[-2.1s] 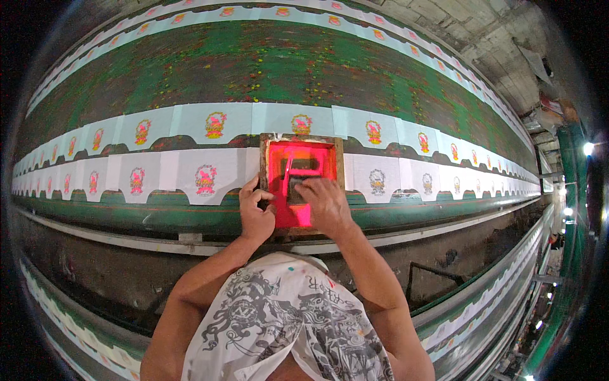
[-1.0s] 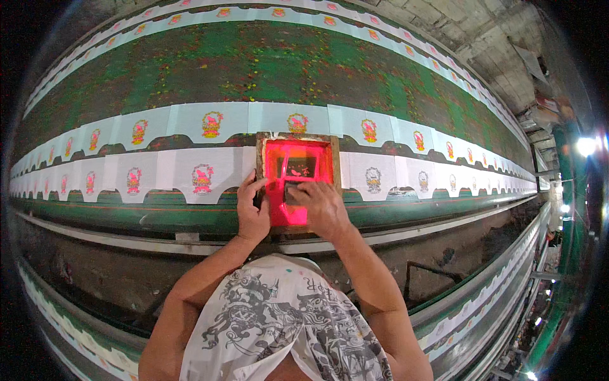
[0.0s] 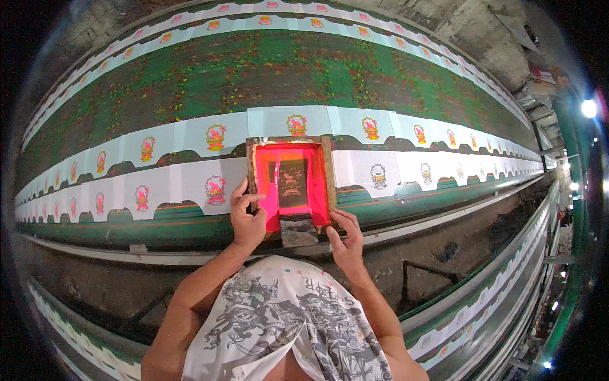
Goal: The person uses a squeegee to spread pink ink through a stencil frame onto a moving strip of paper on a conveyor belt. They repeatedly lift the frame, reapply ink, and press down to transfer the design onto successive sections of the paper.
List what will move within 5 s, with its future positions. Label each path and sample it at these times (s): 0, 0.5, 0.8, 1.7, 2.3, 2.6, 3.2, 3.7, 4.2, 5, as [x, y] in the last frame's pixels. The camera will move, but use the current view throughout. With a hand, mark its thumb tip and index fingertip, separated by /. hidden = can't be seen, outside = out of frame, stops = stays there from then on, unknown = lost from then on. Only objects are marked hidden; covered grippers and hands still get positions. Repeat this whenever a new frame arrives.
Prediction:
wooden screen-printing frame with pink ink: [291, 186] [298, 186] [299, 186] [304, 185] [305, 185] [304, 186] [310, 183] [372, 179] [373, 180] [368, 181]
small dark squeegee: [299, 231] [306, 229] [304, 229] [309, 222] [303, 179] [308, 210] [387, 216] [387, 216] [387, 216] [361, 199]
left hand: [257, 208]/[260, 198] [265, 208]/[265, 199] [266, 209]/[268, 200] [271, 208]/[272, 200] [270, 204]/[268, 188] [271, 204]/[268, 187] [274, 204]/[278, 193] [337, 198]/[340, 189] [333, 199]/[334, 190] [341, 201]/[343, 194]
right hand: [327, 229]/[331, 214] [323, 242]/[321, 225] [313, 243]/[302, 228] [319, 227]/[305, 214] [314, 187]/[301, 172] [317, 220]/[304, 208] [343, 228]/[349, 211] [403, 219]/[406, 206] [403, 224]/[406, 212] [395, 201]/[381, 192]

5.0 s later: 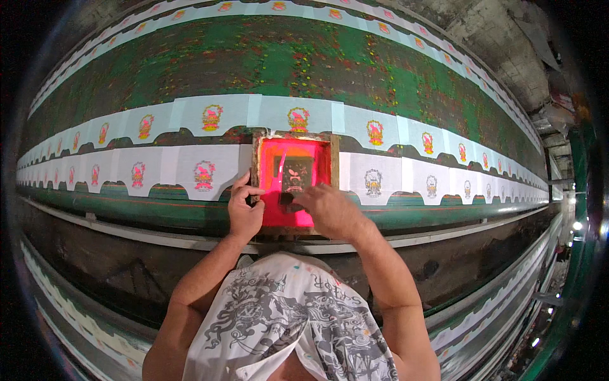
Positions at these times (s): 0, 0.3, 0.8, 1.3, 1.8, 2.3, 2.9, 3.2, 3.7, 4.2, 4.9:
wooden screen-printing frame with pink ink: [295, 183] [297, 183] [297, 183] [298, 183] [298, 183] [327, 181] [366, 185] [358, 184] [361, 186] [365, 187] [366, 186]
small dark squeegee: [296, 201] [302, 155] [299, 215] [306, 159] [302, 224] [311, 224] [311, 224] [357, 227] [358, 225] [362, 196] [363, 221]
left hand: [259, 200]/[260, 193] [260, 202]/[262, 196] [259, 202]/[263, 197] [261, 201]/[264, 196] [261, 200]/[264, 194] [288, 199]/[293, 194] [327, 200]/[329, 195] [327, 202]/[329, 196] [328, 204]/[331, 199] [331, 204]/[336, 199] [333, 203]/[338, 198]
right hand: [312, 212]/[296, 198] [313, 163]/[299, 148] [300, 226]/[290, 211] [310, 170]/[297, 153] [299, 237]/[286, 219] [355, 229]/[363, 213] [396, 234]/[401, 220] [380, 242]/[382, 228] [378, 237]/[372, 224] [386, 205]/[375, 191] [379, 230]/[371, 218]

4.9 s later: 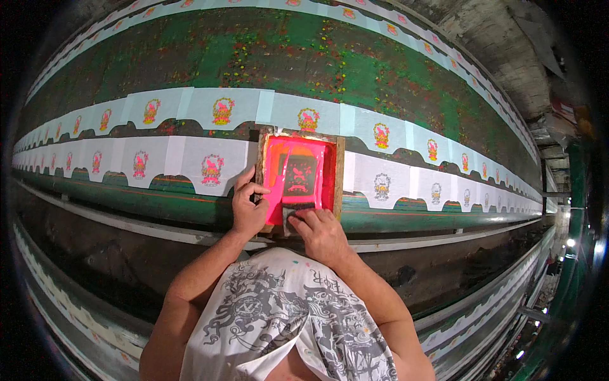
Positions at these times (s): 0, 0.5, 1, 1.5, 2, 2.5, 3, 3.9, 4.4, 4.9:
wooden screen-printing frame with pink ink: [300, 181] [302, 181] [300, 181] [308, 179] [372, 187] [374, 188] [363, 186] [375, 189] stops
small dark squeegee: [298, 220] [302, 154] [297, 218] [365, 227] [365, 227] [365, 227] [364, 228] [379, 166] [376, 219] [379, 171]
left hand: [261, 198]/[265, 193] [263, 196]/[266, 190] [263, 197]/[268, 189] [268, 195]/[272, 191] [335, 201]/[341, 195] [333, 202]/[336, 197] [332, 201]/[335, 196] [343, 198]/[346, 193] [343, 198]/[347, 194] [345, 195]/[345, 185]
right hand: [304, 231]/[294, 217] [316, 166]/[302, 149] [301, 232]/[290, 215] [333, 230]/[341, 213] [393, 231]/[400, 219] [399, 234]/[403, 224] [381, 242]/[377, 230] [393, 177]/[386, 164] [385, 228]/[379, 216] [392, 181]/[384, 168]

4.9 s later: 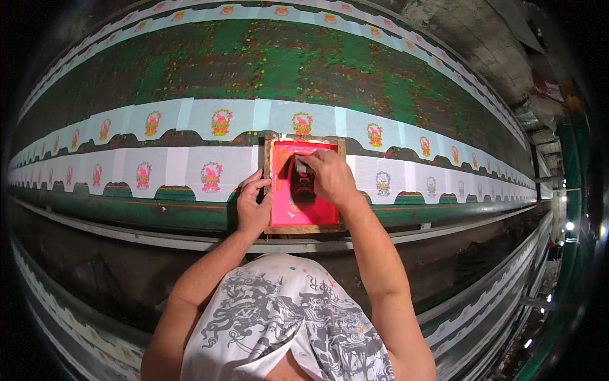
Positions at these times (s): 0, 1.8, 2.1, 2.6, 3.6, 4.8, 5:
wooden screen-printing frame with pink ink: [304, 184] [372, 186] [368, 186] [373, 188] [366, 186] [372, 187] [371, 188]
small dark squeegee: [304, 164] [377, 222] [367, 223] [365, 219] [332, 206] [336, 221] [330, 224]
left hand: [271, 193]/[269, 182] [341, 202]/[345, 195] [343, 202]/[347, 196] [348, 202]/[352, 198] [340, 203]/[344, 199] [346, 201]/[351, 199] [345, 201]/[350, 198]
right hand: [317, 173]/[304, 159] [399, 228]/[405, 216] [384, 240]/[386, 226] [391, 229]/[385, 216] [384, 217]/[379, 206] [388, 229]/[382, 216] [387, 237]/[387, 222]

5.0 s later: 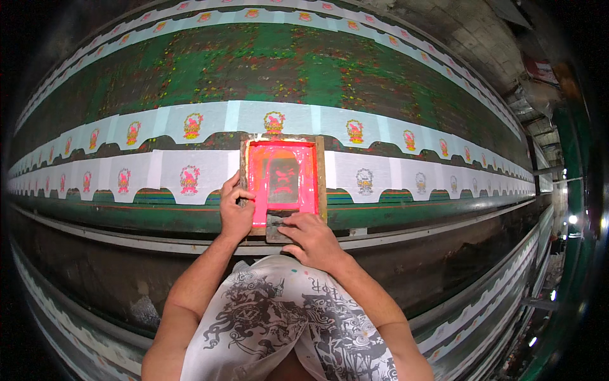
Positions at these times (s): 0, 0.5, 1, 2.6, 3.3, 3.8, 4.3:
wooden screen-printing frame with pink ink: [283, 186] [322, 183] [356, 185] [363, 185] stops
small dark squeegee: [281, 228] [306, 222] [306, 222] [331, 152] [329, 154] stops
left hand: [249, 201]/[252, 198] [290, 199]/[294, 198] [323, 201]/[326, 196] unknown
right hand: [290, 244]/[286, 226] [351, 230]/[357, 214] [386, 229]/[391, 214] [374, 164]/[367, 153] [373, 168]/[363, 159] stops

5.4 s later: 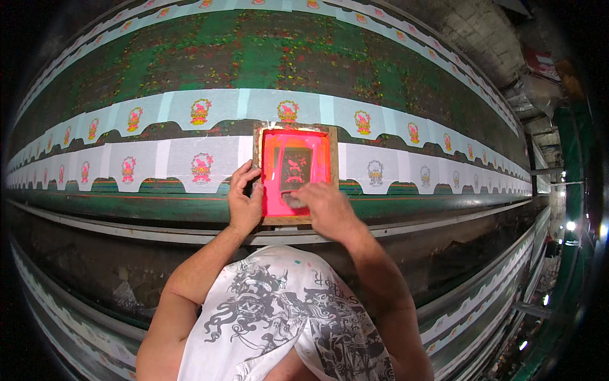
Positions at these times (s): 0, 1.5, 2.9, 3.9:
wooden screen-printing frame with pink ink: [295, 174] [371, 177] stops
small dark squeegee: [295, 198] [376, 214] [389, 199] [377, 203]
left hand: [260, 185]/[260, 171] [336, 191]/[340, 182] [340, 196]/[344, 192] [337, 190]/[340, 186]
right hand: [309, 205]/[296, 194] [385, 226]/[383, 216] [390, 207]/[392, 190] [384, 213]/[375, 203]

